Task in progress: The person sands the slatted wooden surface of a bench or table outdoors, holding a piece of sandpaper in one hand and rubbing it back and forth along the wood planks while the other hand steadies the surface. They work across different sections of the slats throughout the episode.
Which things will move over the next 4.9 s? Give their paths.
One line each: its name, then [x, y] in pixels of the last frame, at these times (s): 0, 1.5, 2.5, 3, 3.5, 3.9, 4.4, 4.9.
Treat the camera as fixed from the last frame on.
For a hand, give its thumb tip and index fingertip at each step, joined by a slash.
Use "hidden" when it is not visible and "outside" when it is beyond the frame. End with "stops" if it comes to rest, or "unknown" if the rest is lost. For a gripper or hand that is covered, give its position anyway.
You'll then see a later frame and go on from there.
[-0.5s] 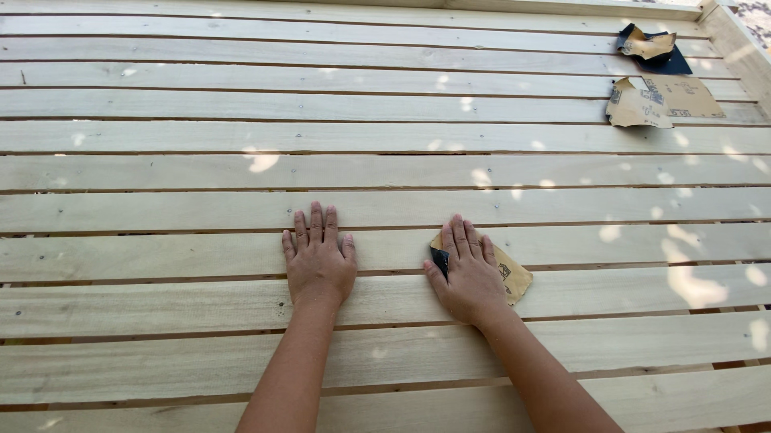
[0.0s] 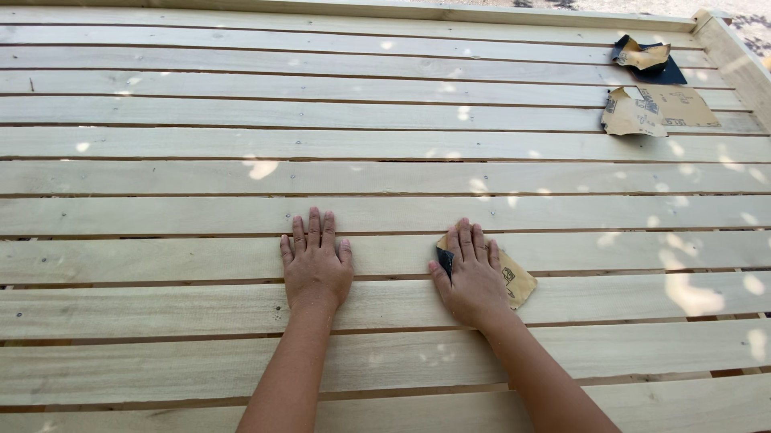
folded tan sandpaper with black corner: [506, 273] [389, 219] [357, 234] [355, 253] [351, 268] [344, 244] [340, 219] [341, 210]
left hand: [344, 242]/[327, 212] [293, 234]/[272, 206] [275, 239]/[266, 208] stops
right hand: [435, 258]/[457, 222] [320, 205]/[347, 174] [286, 230]/[312, 193] [283, 252]/[307, 212] [281, 270]/[301, 230] [275, 243]/[296, 206] [272, 212]/[300, 177] [275, 202]/[302, 170]

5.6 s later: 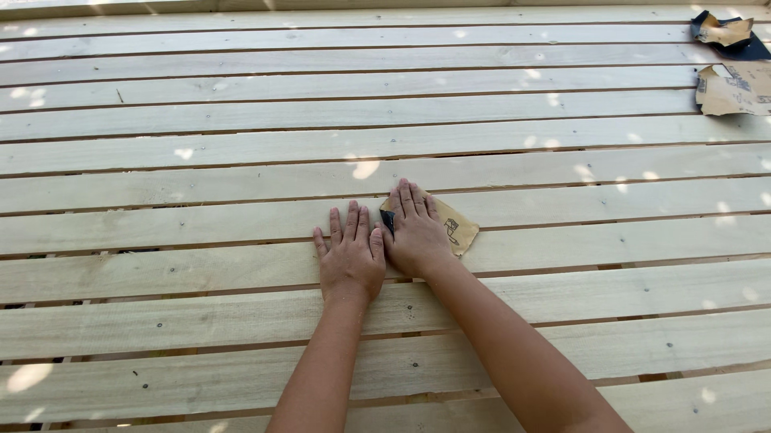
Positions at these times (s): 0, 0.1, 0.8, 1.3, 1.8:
folded tan sandpaper with black corner: [447, 225] [461, 258] [466, 263] [464, 256] [455, 238]
right hand: [378, 221]/[398, 184] [389, 263]/[405, 221] [394, 268]/[409, 226] [392, 264]/[406, 222] [384, 237]/[403, 200]

